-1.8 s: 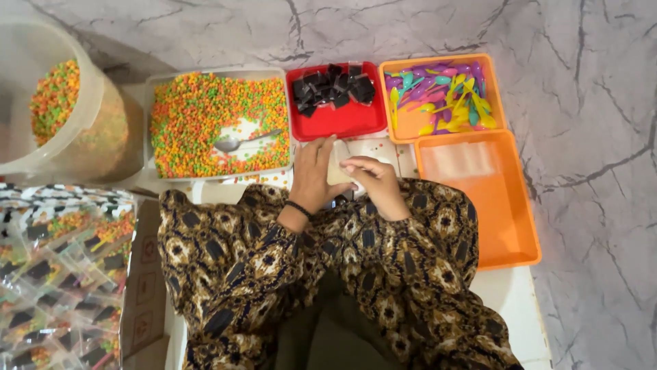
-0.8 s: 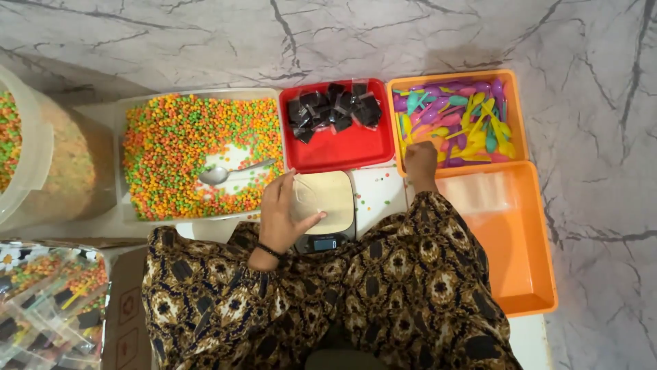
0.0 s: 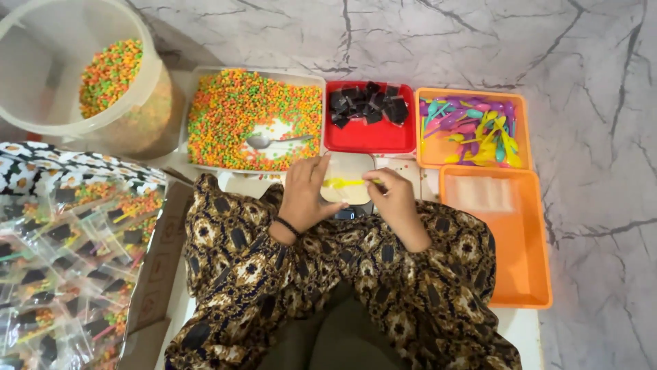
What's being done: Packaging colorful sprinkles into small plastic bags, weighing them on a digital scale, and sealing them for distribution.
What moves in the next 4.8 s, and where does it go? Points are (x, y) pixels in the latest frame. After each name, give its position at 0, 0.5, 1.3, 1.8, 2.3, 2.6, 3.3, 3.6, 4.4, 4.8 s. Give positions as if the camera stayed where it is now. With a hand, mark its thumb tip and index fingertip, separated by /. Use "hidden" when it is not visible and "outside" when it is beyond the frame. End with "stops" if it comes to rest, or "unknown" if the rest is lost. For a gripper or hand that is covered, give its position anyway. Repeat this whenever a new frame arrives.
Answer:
small clear plastic bag: (333, 185) (332, 209) (331, 210) (247, 143) (221, 133) (221, 130) (216, 126) (221, 128) (251, 132) (270, 134)
yellow plastic spoon: (348, 183) (342, 197) (331, 221) (252, 147) (226, 133) (226, 131) (223, 129) (226, 130) (262, 138) (279, 142)
metal spoon: (273, 141) (273, 141) (273, 141) (273, 141) (273, 141) (280, 141) (299, 106) (278, 102) (293, 112) (291, 121)
left hand: (344, 203)/(330, 154) (349, 231)/(340, 180) (341, 232)/(330, 185) (261, 153)/(225, 127) (238, 133)/(201, 119) (240, 130)/(197, 117) (235, 125)/(194, 116) (238, 126)/(198, 118) (261, 145)/(240, 121) (279, 147)/(252, 118)
right hand: (369, 183)/(361, 176) (333, 203)/(327, 199) (338, 206)/(329, 203) (343, 191)/(339, 185) (314, 149)/(315, 144) (309, 142)/(308, 138) (331, 98)/(331, 103) (303, 106)/(306, 103) (333, 106)/(332, 108) (324, 109)/(323, 110)

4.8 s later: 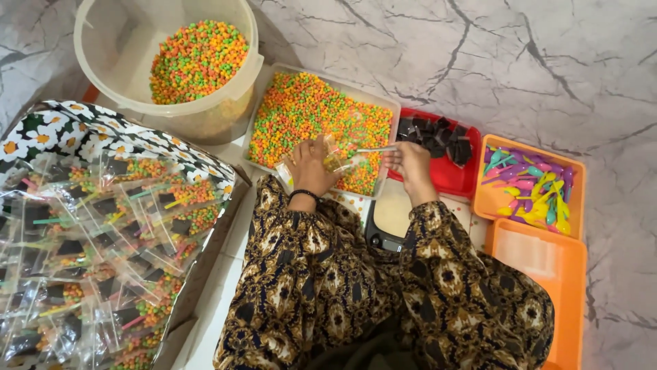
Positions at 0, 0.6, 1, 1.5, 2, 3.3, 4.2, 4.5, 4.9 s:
small clear plastic bag: (335, 157) (322, 145) (302, 138) (308, 142) (325, 147) (300, 139) (317, 148) (323, 150) (322, 149)
yellow plastic spoon: (342, 166) (328, 149) (302, 144) (309, 149) hidden (299, 148) hidden hidden hidden
metal spoon: (361, 150) (352, 133) (374, 151) (342, 172) (370, 139) (359, 162) (363, 138) (355, 140) (344, 141)
left hand: (341, 172)/(320, 136) (337, 155)/(303, 127) (325, 140)/(280, 124) (317, 146)/(294, 124) (329, 159)/(309, 132) (318, 139)/(276, 120) (326, 153)/(302, 128) (334, 159)/(307, 131) (334, 159)/(306, 129)
right hand: (396, 144)/(392, 143) (383, 140)/(378, 131) (400, 162)/(396, 159) (365, 171)/(362, 168) (411, 146)/(406, 142) (384, 170)/(382, 165) (403, 147)/(399, 141) (391, 144)/(386, 140) (375, 148)/(371, 144)

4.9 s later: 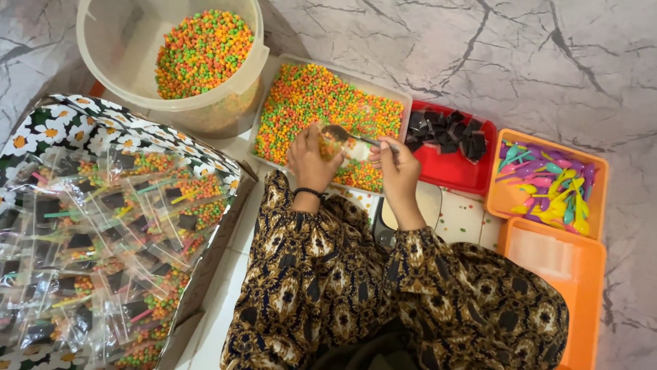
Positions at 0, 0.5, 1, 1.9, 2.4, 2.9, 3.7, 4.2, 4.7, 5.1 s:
small clear plastic bag: (330, 145) (310, 134) (316, 139) (323, 139) (309, 135) (322, 142) (343, 155) (398, 206) (416, 213) (404, 203)
yellow plastic spoon: hidden (308, 141) hidden hidden hidden hidden hidden (396, 217) (413, 220) (406, 215)
metal spoon: (352, 138) (365, 161) (369, 154) (372, 145) (350, 174) (378, 135) (359, 172) (334, 160) stops
left hand: (342, 155)/(313, 124) (326, 134)/(288, 115) (334, 141)/(293, 119) (339, 142)/(307, 118) (323, 136)/(288, 113) (331, 151)/(302, 124) (359, 170)/(329, 132) (399, 237)/(376, 196) (375, 262)/(376, 251) (378, 257)/(379, 246)
right hand: (384, 145)/(380, 140) (393, 169)/(392, 165) (403, 162)/(401, 160) (406, 161)/(405, 156) (379, 177)/(378, 173) (415, 153)/(412, 146) (393, 164)/(400, 167) (413, 208)/(420, 202) (445, 221)/(451, 220) (434, 215)/(435, 215)

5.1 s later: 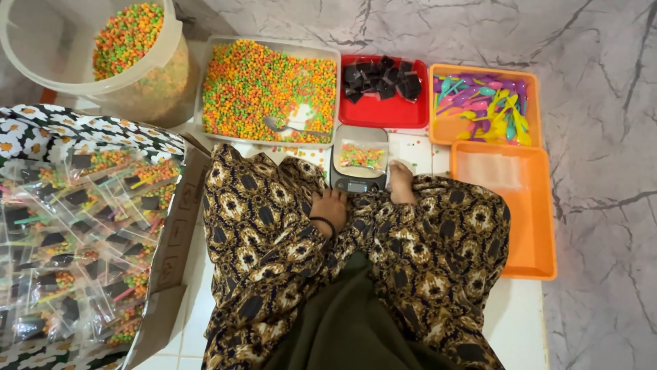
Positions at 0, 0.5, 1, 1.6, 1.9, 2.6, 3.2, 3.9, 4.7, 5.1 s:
small clear plastic bag: (362, 157) (362, 157) (362, 157) (339, 136) (311, 126) (316, 119) (329, 151) (341, 171) (342, 176) (341, 178)
small dark sachet: hidden hidden hidden hidden hidden (359, 84) (373, 157) (361, 172) (355, 179) (351, 182)
left hand: (342, 205)/(342, 197) (342, 203)/(333, 183) (337, 197)/(338, 182) (339, 155)/(331, 113) (321, 139)/(294, 104) (332, 131)/(301, 98) (347, 160)/(326, 124) (348, 192)/(328, 151) (349, 196)/(331, 157) (349, 196)/(331, 158)
right hand: (392, 160)/(394, 161) (383, 174)/(403, 178) (390, 169)/(398, 165) (354, 149)/(358, 141) (373, 126)/(375, 122) (350, 89)/(352, 79) (379, 154)/(381, 144) (368, 173)/(379, 149) (364, 181)/(363, 166) (357, 185)/(360, 173)

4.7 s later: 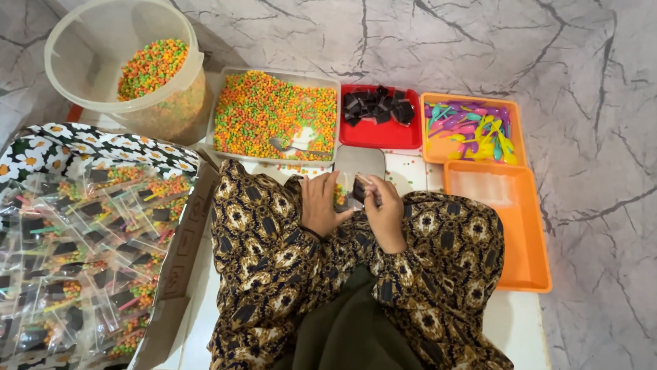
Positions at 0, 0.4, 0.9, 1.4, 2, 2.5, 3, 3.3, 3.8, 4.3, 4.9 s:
small dark sachet: (360, 190) (356, 194) (354, 196) (348, 199) (356, 193) (346, 193) (345, 193) (345, 187) (355, 192) (361, 189) (361, 192)
left hand: (354, 209)/(337, 172) (355, 209)/(338, 172) (354, 210)/(338, 173) (358, 214)/(344, 174) (356, 212)/(343, 172) (356, 211)/(342, 172) (355, 213)/(342, 173) (364, 204)/(341, 165) (356, 184)/(353, 178) (360, 184)/(360, 178) (361, 181)/(361, 176)
right hand: (369, 192)/(368, 178) (362, 197)/(365, 185) (360, 194)/(360, 190) (355, 191)/(356, 187) (361, 189)/(362, 183) (357, 186)/(353, 181) (348, 185)/(350, 180) (355, 186)/(355, 180) (359, 184)/(361, 177) (364, 184)/(366, 180) (370, 185)/(373, 175)

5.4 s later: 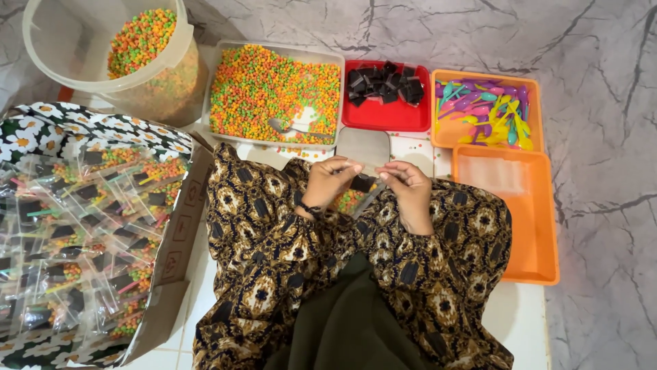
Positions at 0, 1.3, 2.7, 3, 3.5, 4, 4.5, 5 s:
small clear plastic bag: (357, 191) (135, 184) (166, 177) (168, 177) hidden hidden hidden hidden
small dark sachet: (361, 183) (121, 183) (163, 177) (165, 177) hidden hidden hidden hidden
left hand: (362, 170)/(361, 164) (99, 194)/(107, 192) (213, 180)/(195, 162) (198, 174)/(188, 163) (233, 153)/(231, 146) (266, 160)/(263, 151) (260, 161)/(255, 154) (258, 160)/(252, 154)
right hand: (379, 174)/(385, 162) (402, 174)/(404, 174) (395, 181)/(393, 179) (390, 181)/(392, 177) (414, 174)/(415, 169) (551, 213)/(553, 210) (477, 205)/(490, 190) (466, 194)/(466, 196)

